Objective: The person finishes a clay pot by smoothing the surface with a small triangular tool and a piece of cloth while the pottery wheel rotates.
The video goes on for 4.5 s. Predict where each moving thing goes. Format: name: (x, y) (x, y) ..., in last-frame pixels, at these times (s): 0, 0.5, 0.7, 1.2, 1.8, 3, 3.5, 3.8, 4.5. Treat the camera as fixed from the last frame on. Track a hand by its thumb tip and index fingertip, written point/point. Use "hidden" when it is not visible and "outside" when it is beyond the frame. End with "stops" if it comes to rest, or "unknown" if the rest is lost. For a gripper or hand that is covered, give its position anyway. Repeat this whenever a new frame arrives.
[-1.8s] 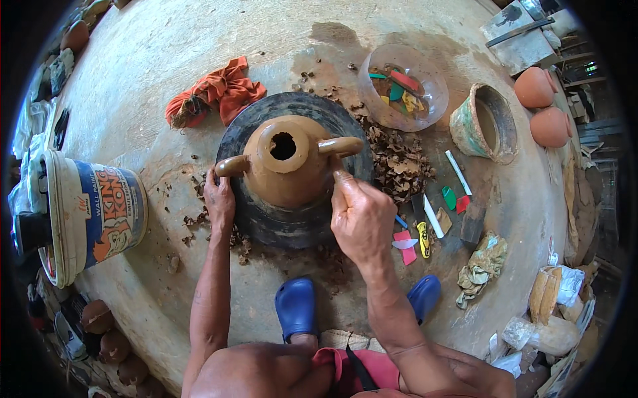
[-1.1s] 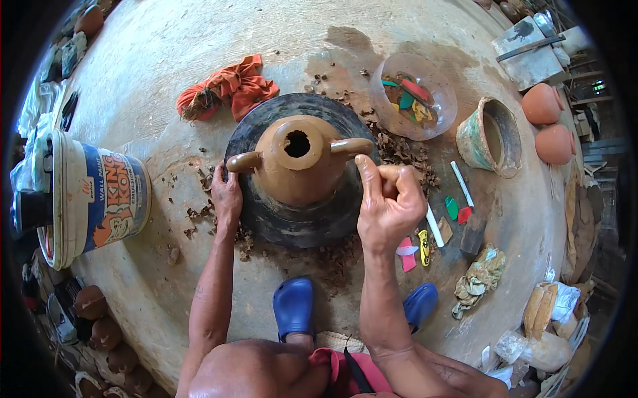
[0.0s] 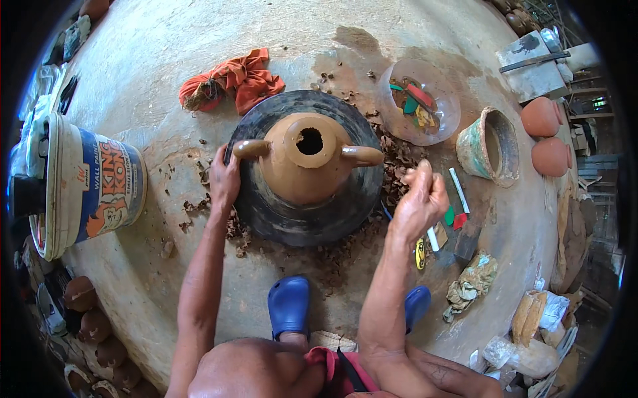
two-handled clay pot: (306, 159) (290, 164) (280, 168) (262, 193) (259, 187) stops
left hand: (234, 151)/(235, 144) (242, 154)/(225, 148) (258, 184)/(234, 175) (254, 170)/(233, 158) (253, 165)/(234, 152) (253, 165)/(233, 153) (254, 158)/(235, 145) stops
right hand: (426, 161)/(412, 173) (417, 159)/(420, 158) (337, 171)/(343, 168) (272, 164)/(265, 143) (281, 194)/(287, 151) (269, 183)/(269, 166) (253, 145)/(258, 133) (259, 151)/(261, 132) (296, 189)/(281, 154)

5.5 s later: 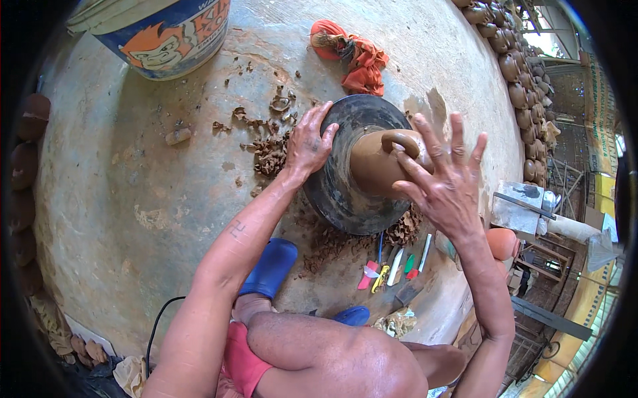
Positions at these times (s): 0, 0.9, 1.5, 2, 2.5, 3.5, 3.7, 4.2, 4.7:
two-handled clay pot: (389, 163) (389, 163) (422, 162) (349, 149) (423, 168) (399, 149) (391, 156) stops
round black pottery wheel: (360, 165) (361, 163) (365, 161) (314, 154) (356, 162) stops
left hand: (336, 125)/(328, 102) (333, 126)/(324, 102) (331, 115)/(322, 96) (277, 107)/(273, 101) (330, 110)/(323, 94) (342, 116)/(334, 97) (341, 117)/(331, 99) stops
right hand: (400, 184)/(401, 155) (399, 184)/(402, 156) (503, 204)/(502, 202) (456, 243)/(454, 242) (490, 234)/(490, 233) (413, 153)/(420, 143) (400, 143)/(412, 134) (407, 140)/(416, 132) (396, 121)/(406, 126)

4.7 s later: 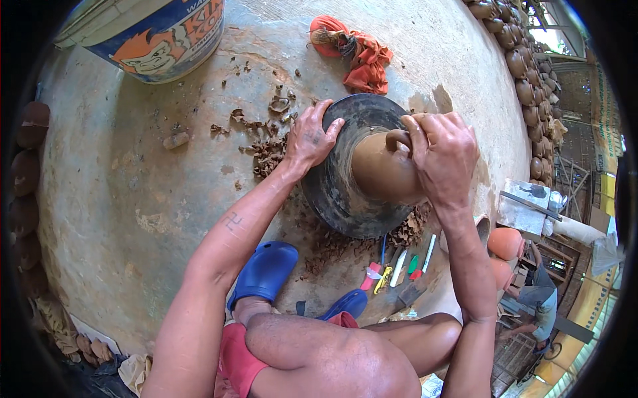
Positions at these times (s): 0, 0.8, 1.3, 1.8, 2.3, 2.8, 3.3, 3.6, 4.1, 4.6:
two-handled clay pot: (391, 168) (391, 168) (391, 168) (391, 168) (391, 168) (391, 168) (391, 168) (391, 168) (422, 179) (418, 173)
left hand: (341, 121)/(328, 102) (341, 121)/(329, 101) (335, 132)/(318, 112) (333, 134)/(314, 115) (333, 133)/(314, 114) (333, 134)/(313, 113) (331, 136)/(311, 116) (331, 140)/(310, 120) (322, 155)/(297, 136) (310, 151)/(283, 135)
right hand: (399, 126)/(410, 130) (386, 138)/(402, 132) (382, 190)/(380, 156) (387, 196)/(381, 159) (415, 195)/(400, 165) (388, 157)/(396, 141) (404, 141)/(418, 130) (408, 156)/(414, 145) (359, 192)/(380, 164) (376, 187)/(377, 165)

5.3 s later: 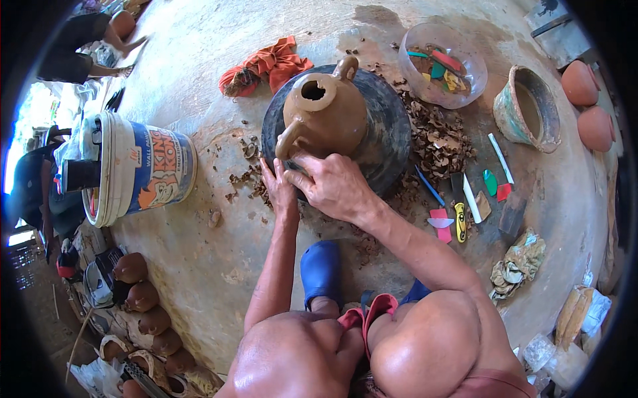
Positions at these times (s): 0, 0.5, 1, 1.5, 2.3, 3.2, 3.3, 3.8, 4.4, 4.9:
round black pottery wheel: (336, 135) (336, 135) (336, 136) (337, 135) (333, 137) (333, 140) (333, 141) (333, 142) (311, 144) (311, 156)
left hand: (275, 159)/(264, 155) (281, 162)/(267, 159) (281, 163)/(268, 160) (282, 160)/(268, 158) (272, 145)/(260, 140) (270, 146)/(267, 148) (269, 146)/(266, 148) (268, 147)/(266, 147) (258, 153)/(257, 160) (253, 157)/(249, 159)
right hand: (298, 173)/(297, 153) (300, 188)/(296, 156) (294, 186)/(290, 154) (319, 186)/(305, 151) (395, 103)/(400, 111) (348, 81)/(367, 71) (353, 76)/(367, 71) (359, 123)/(355, 100) (519, 101)/(517, 97) (539, 115)/(538, 115)

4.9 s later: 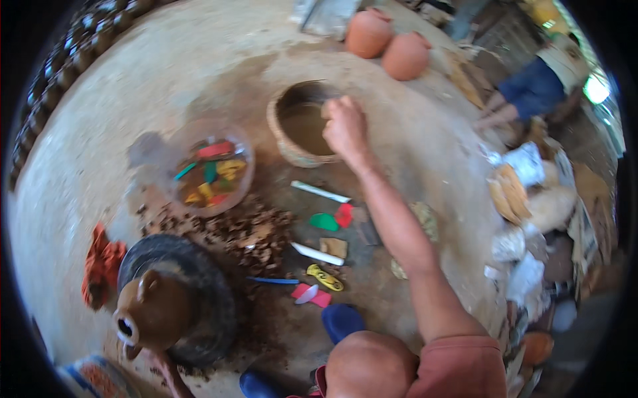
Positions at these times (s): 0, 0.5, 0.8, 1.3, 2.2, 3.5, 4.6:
round black pottery wheel: (178, 300) (182, 286) (164, 279) (180, 286) stops
left hand: (143, 337)/(143, 338) (136, 316)/(133, 313) (137, 313)/(130, 307) (140, 320)/(131, 316) (150, 338)/(148, 335) (142, 326)/(134, 323) (143, 328)/(139, 324)
right hand: (326, 116)/(326, 116) (311, 191)/(321, 200) (284, 215)/(284, 203) (184, 285)/(165, 271) (187, 291)/(169, 285) (159, 267)/(147, 252) (174, 270)/(171, 262)

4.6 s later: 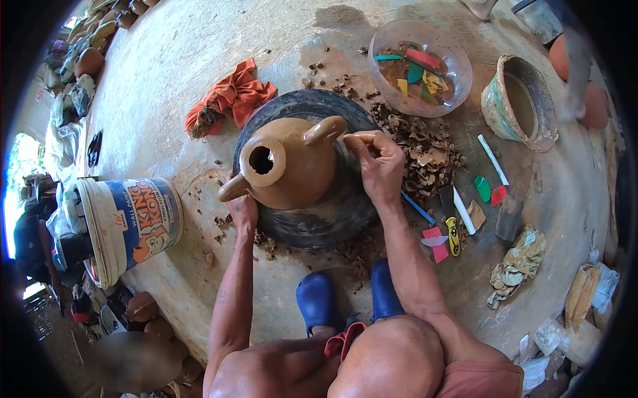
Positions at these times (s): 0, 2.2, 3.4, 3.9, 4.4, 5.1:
left hand: (246, 181)/(242, 175) (246, 178)/(237, 170) (248, 174)/(242, 164) stops
right hand: (346, 142)/(345, 132) (342, 165)/(332, 144) (341, 137)/(351, 115) (314, 140)/(341, 112) (316, 137)/(344, 112) (363, 112)/(364, 119)

